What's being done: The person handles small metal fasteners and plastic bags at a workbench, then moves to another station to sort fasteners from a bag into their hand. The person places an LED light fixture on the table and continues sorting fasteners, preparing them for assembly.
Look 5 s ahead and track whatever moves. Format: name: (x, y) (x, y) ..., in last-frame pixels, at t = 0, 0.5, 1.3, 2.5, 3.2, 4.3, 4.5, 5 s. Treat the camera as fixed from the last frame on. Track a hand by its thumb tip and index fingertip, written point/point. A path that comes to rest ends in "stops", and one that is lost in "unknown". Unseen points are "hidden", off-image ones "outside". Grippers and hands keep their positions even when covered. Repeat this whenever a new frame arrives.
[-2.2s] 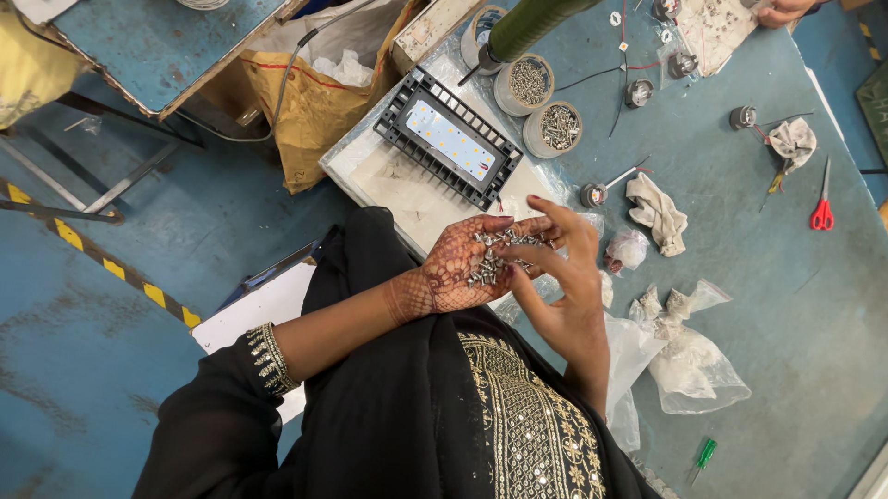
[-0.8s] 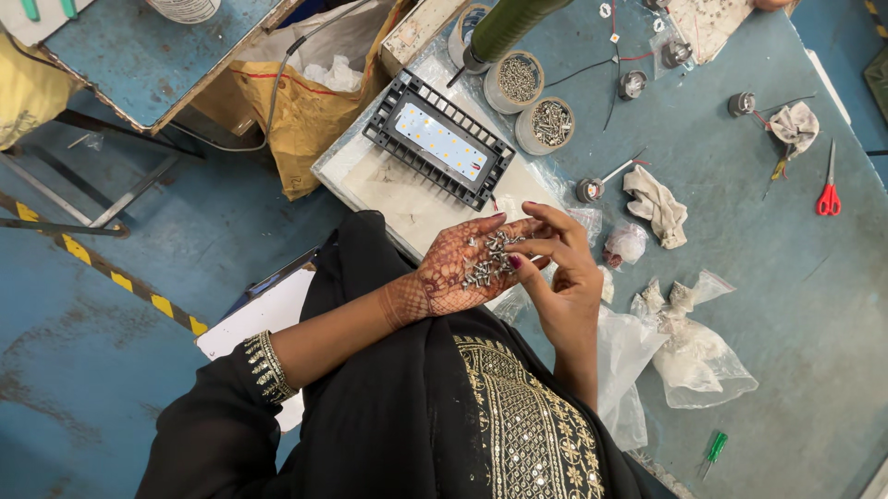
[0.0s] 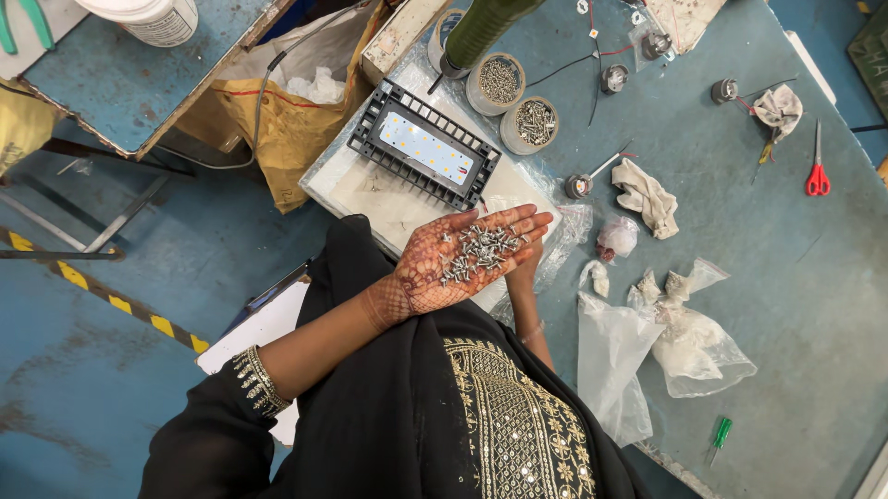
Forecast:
left hand: (476, 209)/(534, 209) (476, 205)/(534, 208) (482, 216)/(537, 225) (481, 205)/(545, 220) (485, 211)/(549, 223) (479, 213)/(542, 219) stops
right hand: (509, 229)/(516, 227) (563, 240)/(567, 226) (540, 248)/(540, 236) (558, 257)/(553, 240) (553, 270)/(544, 249) (507, 278)/(499, 252) (530, 265)/(523, 236) (564, 260)/(552, 244)

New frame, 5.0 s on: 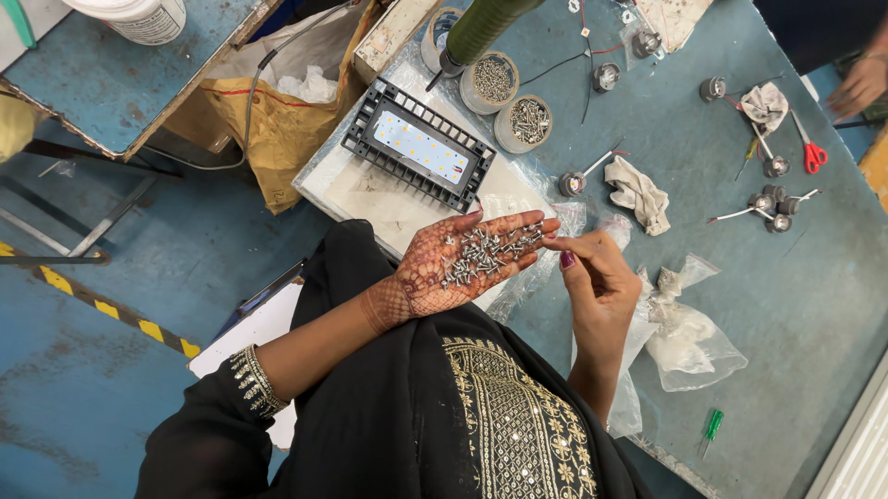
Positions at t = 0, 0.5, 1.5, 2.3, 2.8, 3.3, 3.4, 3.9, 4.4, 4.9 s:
handful of small metal screws: (483, 254) (484, 251) (485, 246) (481, 247) (502, 255) (567, 292) (598, 308) (635, 357) (642, 430) (648, 493)
large clear plastic bag: (627, 360) (627, 360) (627, 360) (627, 360) (627, 360) (627, 360) (627, 360) (627, 360) (627, 360) (584, 351)
left hand: (480, 210)/(542, 217) (481, 213)/(542, 218) (481, 202)/(545, 214) (475, 207)/(538, 213) (495, 218)/(554, 222) (574, 264)/(594, 274) (604, 280)/(616, 296) (655, 362)/(653, 357) (715, 434)/(730, 418) (606, 442)/(601, 436)
right hand: (565, 257)/(552, 242) (500, 286)/(487, 258) (506, 280)/(494, 255) (495, 289)/(482, 263) (567, 263)/(559, 245) (599, 309)/(583, 292) (623, 312)/(614, 300) (635, 339)/(629, 323) (664, 381)/(660, 370) (666, 481)/(661, 486)

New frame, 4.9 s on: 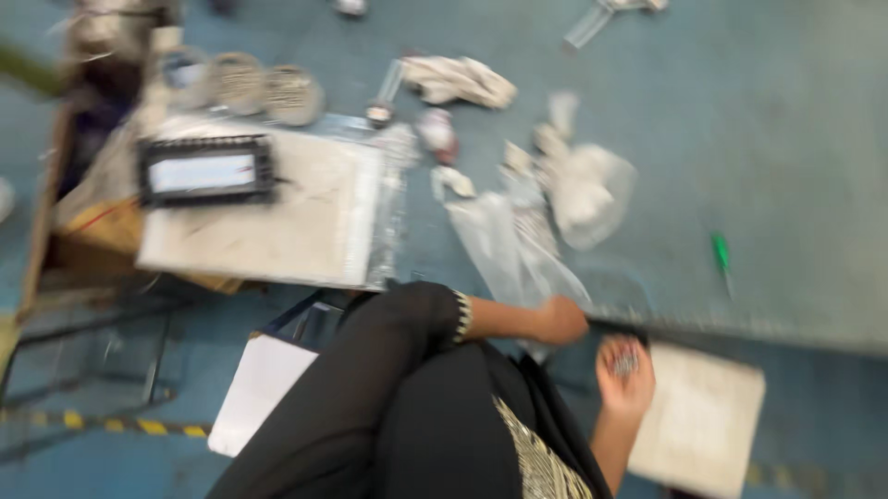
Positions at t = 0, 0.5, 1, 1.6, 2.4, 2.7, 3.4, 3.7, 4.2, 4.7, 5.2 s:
handful of small metal screws: (623, 365) hidden hidden hidden hidden hidden hidden hidden hidden hidden (681, 266)
large clear plastic bag: (511, 256) (499, 246) (473, 235) (459, 216) (528, 206) (509, 238) (512, 272) (520, 277) (516, 262) (512, 217) (516, 217)
left hand: (569, 334)/(565, 330) (566, 312)/(562, 302) (540, 301)/(535, 297) (614, 349)/(597, 331) (390, 139)/(409, 105) (416, 145)/(430, 116) (452, 173)/(461, 162) (448, 182)/(466, 184) (439, 197)/(448, 208) (439, 205)/(428, 214) (444, 202)/(439, 213)
right hand: (638, 341)/(635, 350) (573, 280)/(560, 283) (496, 232)/(487, 235) (447, 136)/(441, 131) (452, 140)/(441, 127) (456, 177)/(449, 142) (466, 219)/(456, 192) (479, 233)/(466, 214) (443, 228)/(445, 224) (497, 212)/(485, 209) (660, 238)/(671, 251)

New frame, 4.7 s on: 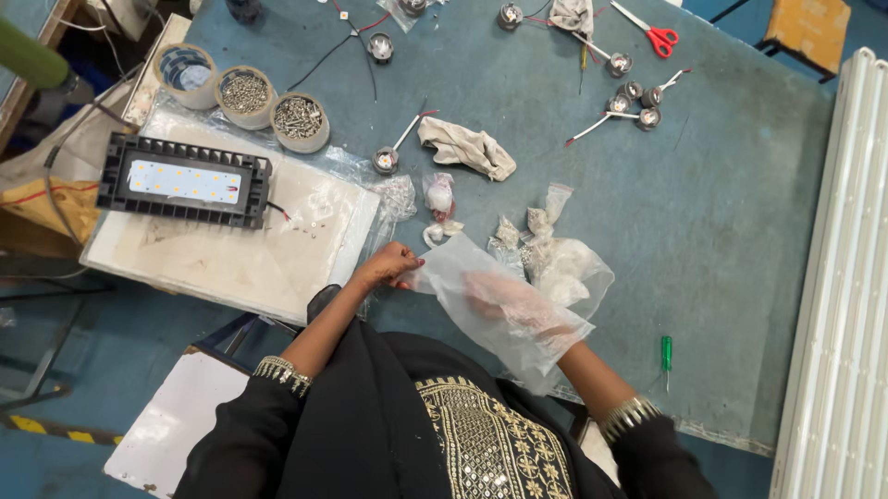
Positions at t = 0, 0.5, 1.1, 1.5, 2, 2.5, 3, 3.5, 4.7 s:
handful of small metal screws: hidden (640, 380) (481, 280) (477, 265) (451, 306) (430, 351) (436, 350) stops
large clear plastic bag: (499, 305) (498, 306) (448, 296) (411, 277) stops
left hand: (423, 262)/(409, 268) (427, 261)/(420, 269) (397, 243)/(386, 234) (455, 238)/(463, 255) (457, 260)/(487, 262) (450, 336)/(470, 337) (447, 327)/(467, 334) (459, 321)/(501, 341) (445, 325)/(463, 329)
right hand: (482, 291)/(470, 282) (626, 348)/(634, 363) (476, 249)/(481, 265) (486, 231)/(477, 255) (434, 280)/(436, 284) (443, 333)/(424, 346) (491, 326)/(463, 317) (540, 299)/(525, 286) (465, 356)/(462, 336)

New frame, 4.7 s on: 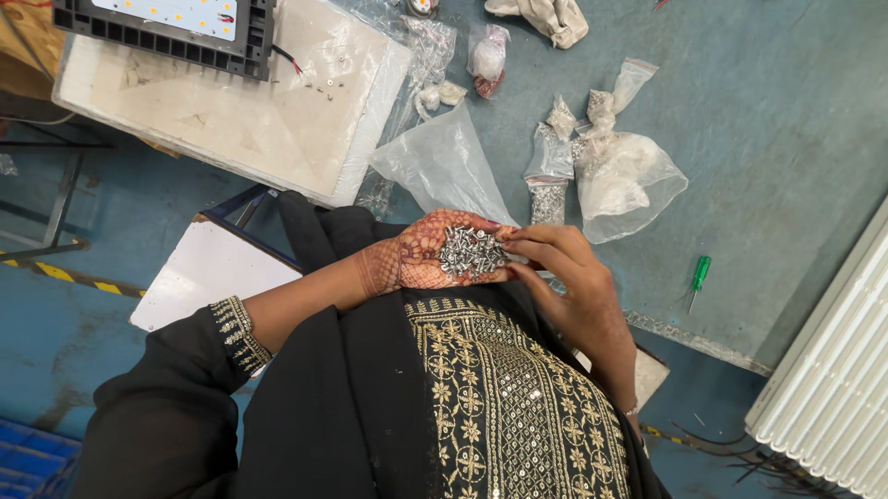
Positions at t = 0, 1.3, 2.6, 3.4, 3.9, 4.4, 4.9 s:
left hand: (485, 227)/(506, 235) (491, 223)/(531, 239) (489, 227)/(519, 240) (477, 234)/(503, 223) (485, 226)/(501, 239) (479, 225)/(503, 229) (480, 223)/(500, 227)
right hand: (514, 269)/(513, 245) (528, 265)/(526, 247) (510, 269)/(504, 252) (489, 285)/(451, 265) (515, 254)/(492, 234) (503, 255)/(475, 233) (502, 256)/(473, 231)

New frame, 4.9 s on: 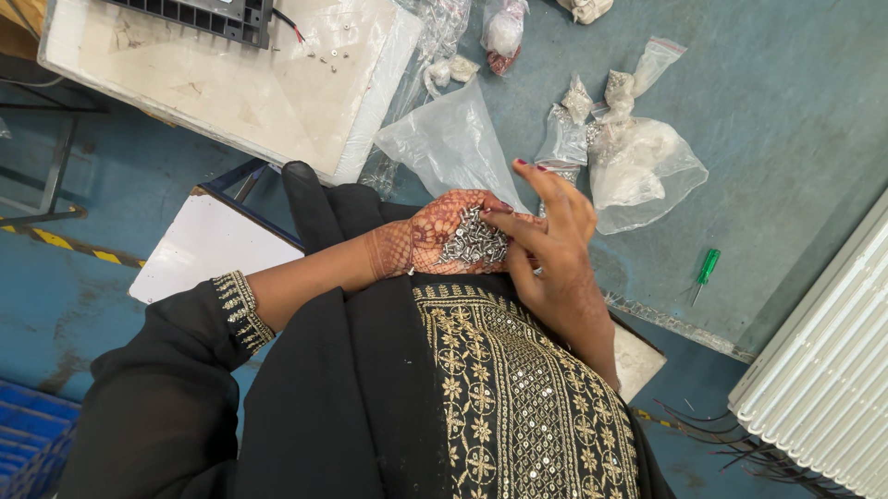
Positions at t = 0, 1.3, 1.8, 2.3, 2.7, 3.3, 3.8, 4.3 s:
left hand: (491, 208)/(511, 213) (501, 210)/(524, 222) (487, 210)/(513, 212) (501, 204)/(541, 221) (489, 206)/(515, 213) (502, 208)/(546, 230) (477, 210)/(515, 218) (509, 206)/(544, 231)
right hand: (516, 246)/(486, 218) (529, 243)/(502, 226) (549, 243)/(514, 232) (543, 253)/(515, 248) (540, 248)/(509, 239) (532, 259)/(508, 252) (559, 247)/(524, 228) (571, 252)/(543, 237)

